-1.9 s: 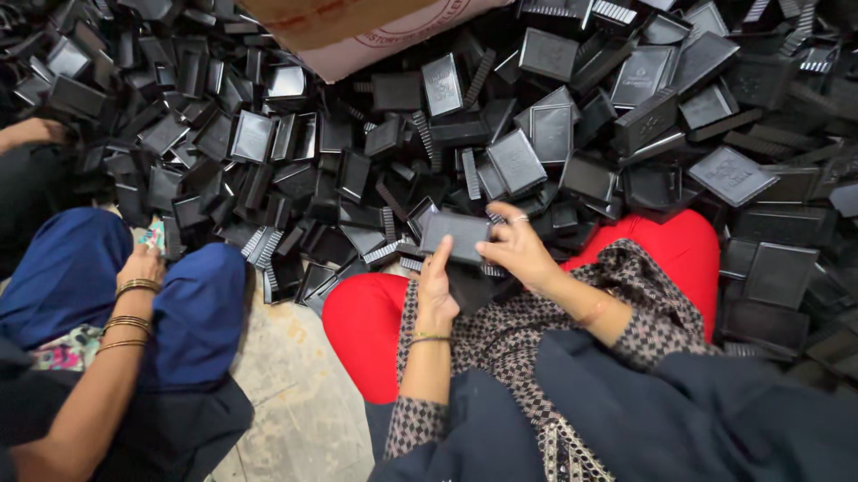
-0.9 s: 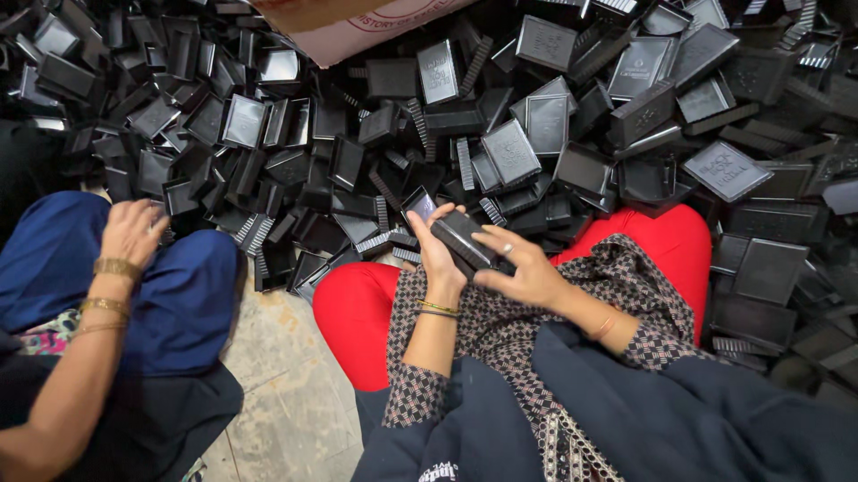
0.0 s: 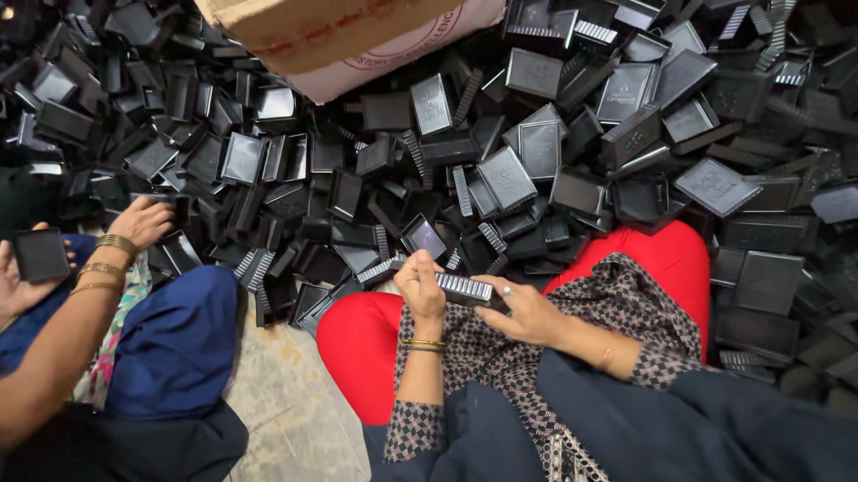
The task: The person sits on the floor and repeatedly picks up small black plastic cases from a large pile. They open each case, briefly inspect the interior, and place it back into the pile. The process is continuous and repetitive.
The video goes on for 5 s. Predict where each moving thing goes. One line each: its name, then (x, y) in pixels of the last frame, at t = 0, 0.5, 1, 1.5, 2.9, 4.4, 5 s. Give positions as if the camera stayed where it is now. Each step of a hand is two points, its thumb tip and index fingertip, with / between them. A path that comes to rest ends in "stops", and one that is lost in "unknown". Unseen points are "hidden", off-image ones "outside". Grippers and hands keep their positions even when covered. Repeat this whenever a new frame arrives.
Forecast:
black plastic case: hidden hidden (466, 248) (434, 295) hidden hidden hidden
black plastic case: hidden hidden hidden hidden hidden (544, 40) (466, 260)
left hand: (421, 249)/(436, 264) (373, 246)/(395, 233) (465, 247)/(445, 243) (415, 266)/(416, 245) (406, 260)/(408, 249) (393, 255)/(420, 242) (452, 255)/(447, 238)
right hand: (482, 311)/(475, 276) (450, 25)/outside (481, 267)/(485, 235) (504, 224)/(492, 189) (453, 36)/outside (507, 73)/(527, 33) (473, 295)/(475, 285)

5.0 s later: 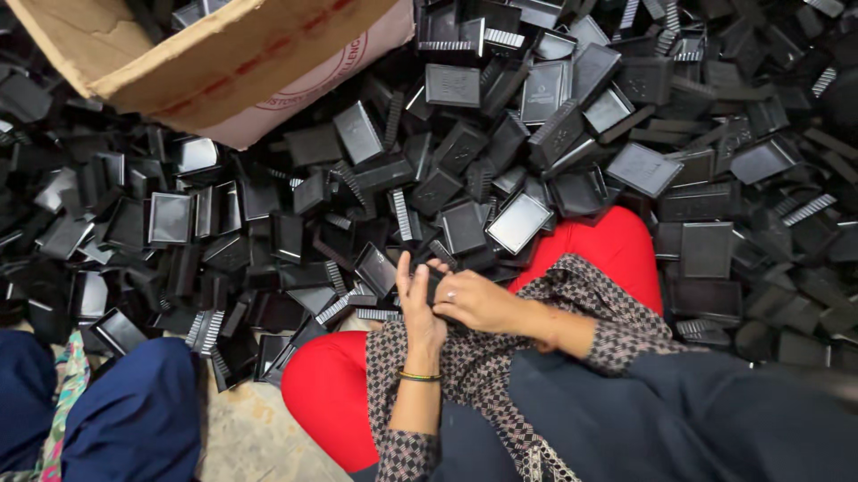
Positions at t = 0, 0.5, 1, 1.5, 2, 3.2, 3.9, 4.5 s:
black plastic case: (429, 274) (469, 283) (454, 273) (446, 275) hidden hidden hidden hidden
black plastic case: hidden hidden hidden hidden hidden (449, 264) (447, 286) (446, 255)
left hand: (415, 272)/(407, 255) (439, 268)/(444, 263) (395, 254)/(427, 232) (438, 257)/(419, 228) (381, 277)/(375, 269) (436, 259)/(440, 251) (430, 271)/(420, 248) (468, 270)/(453, 258)
right hand: (441, 309)/(441, 299) (470, 259)/(461, 236) (459, 293)/(456, 251) (462, 278)/(451, 250) (364, 25)/(368, 6) (461, 285)/(466, 240) (455, 317)/(449, 271) (478, 258)/(463, 241)

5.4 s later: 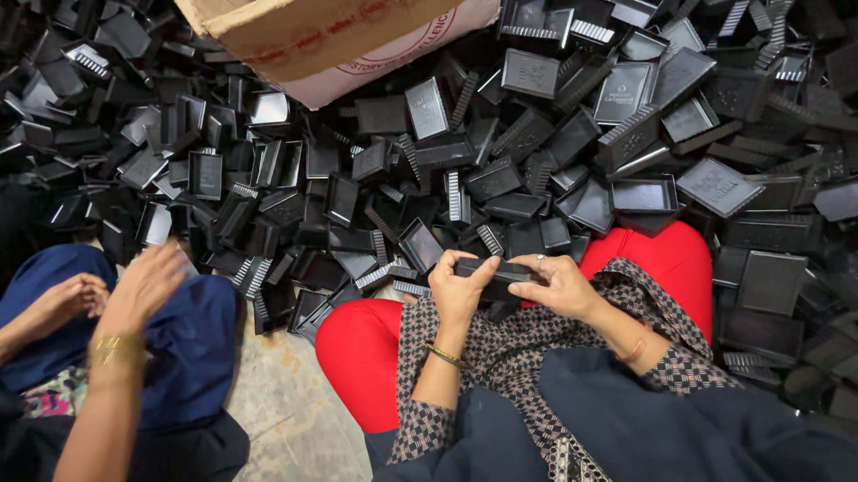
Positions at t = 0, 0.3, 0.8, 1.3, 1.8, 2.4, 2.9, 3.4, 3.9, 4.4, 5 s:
black plastic case: (493, 277) (488, 250) (447, 258) (467, 265) (473, 254) (477, 267) (479, 274) hidden hidden hidden hidden
black plastic case: hidden hidden hidden hidden hidden hidden hidden hidden (505, 230) (481, 272) (481, 310)
left hand: (493, 258)/(475, 263) (460, 237)/(453, 232) (399, 243)/(435, 216) (410, 250)/(448, 226) (424, 251)/(461, 231) (425, 244)/(455, 232) (427, 238)/(446, 250) (176, 221)/(198, 235) (33, 250)/(52, 266) (468, 280)/(446, 256) (458, 264)/(462, 262)
right hand: (513, 290)/(505, 268) (500, 276)/(503, 244) (496, 255)/(494, 231) (477, 297)/(473, 245) (474, 287)/(475, 243) (481, 299)/(478, 259) (495, 297)/(489, 269) (482, 139)/(488, 129) (503, 241)/(514, 228) (510, 280)/(514, 277) (519, 236)/(521, 216)

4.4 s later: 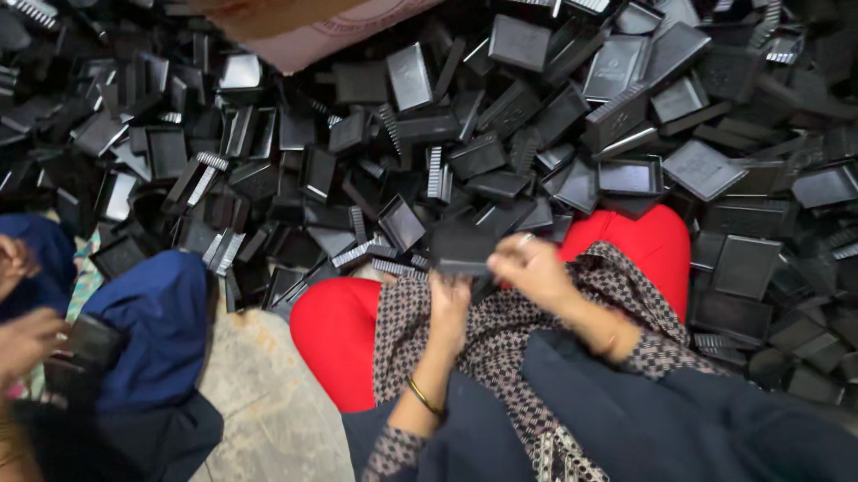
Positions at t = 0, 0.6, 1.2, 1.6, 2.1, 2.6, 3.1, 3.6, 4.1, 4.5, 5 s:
black plastic case: (463, 252) (462, 289) (465, 250) (469, 251) (462, 250) hidden hidden hidden hidden hidden hidden
black plastic case: hidden hidden hidden hidden hidden hidden (577, 181) (447, 264) (460, 354) (447, 278) (455, 271)
black plastic case half: hidden hidden hidden hidden hidden hidden hidden (525, 195) (518, 208) (467, 259) hidden
left hand: (450, 260)/(428, 235) (440, 244)/(444, 242) (401, 234)/(433, 209) (413, 233)/(441, 207) (457, 233)/(441, 201) (407, 247)/(412, 237) (465, 250)/(474, 248) (415, 232)/(441, 223) (478, 327)/(479, 314) (412, 253)/(443, 240) (405, 242)/(435, 227)
right hand: (492, 260)/(496, 257) (503, 216)/(505, 196) (468, 281)/(471, 243) (472, 280)/(474, 241) (474, 253)/(467, 237) unknown

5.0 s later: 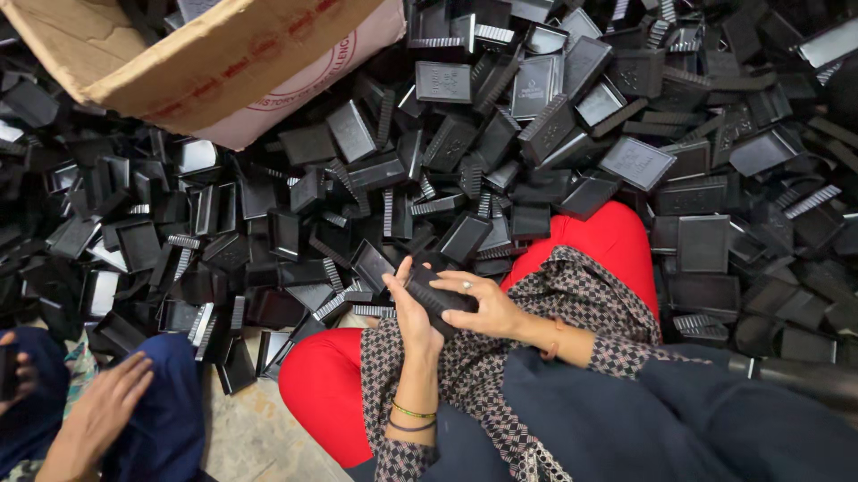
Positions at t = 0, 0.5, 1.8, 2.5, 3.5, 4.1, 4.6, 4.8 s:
left hand: (386, 280)/(414, 260) (392, 268)/(404, 268) (352, 275)/(317, 283) (349, 278)/(318, 280) (365, 231)/(342, 232) (34, 301)/(91, 288) outside/(25, 298) outside
right hand: (448, 317)/(435, 283) (454, 312)/(446, 279) (482, 84)/(460, 64) outside (499, 108)/(492, 91) (527, 222)/(520, 208) (522, 233)/(514, 218) (523, 234)/(516, 217)

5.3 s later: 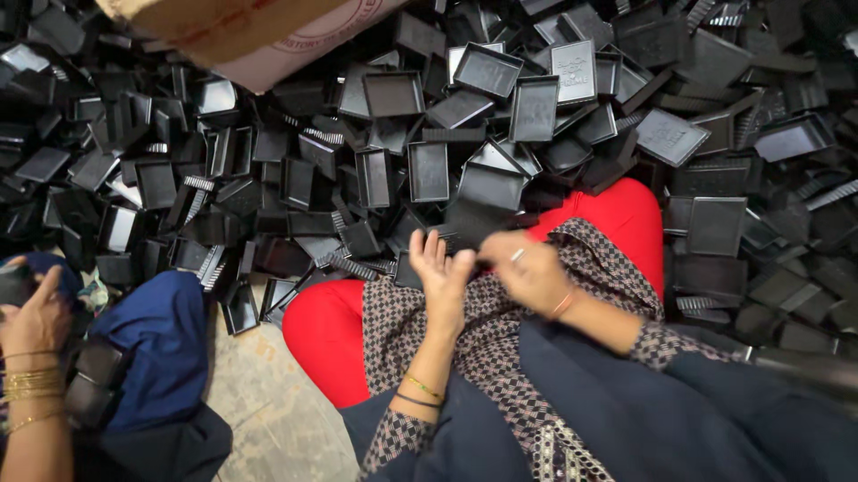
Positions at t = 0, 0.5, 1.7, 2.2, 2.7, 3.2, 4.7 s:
black plastic case: (472, 225) (416, 280) (436, 238) (426, 265) (424, 267) hidden hidden
left hand: (469, 255)/(430, 228) (389, 259)/(383, 261) (411, 228)/(435, 222) (368, 247)/(398, 224) (370, 247)/(402, 252) (367, 250)/(391, 235) (404, 238)/(422, 248)
right hand: (499, 255)/(488, 250) (441, 204)/(443, 198) (460, 237)/(460, 223) (434, 285)/(425, 252) (445, 289)/(444, 259) (400, 28)/(410, 14) (462, 181)/(469, 154)

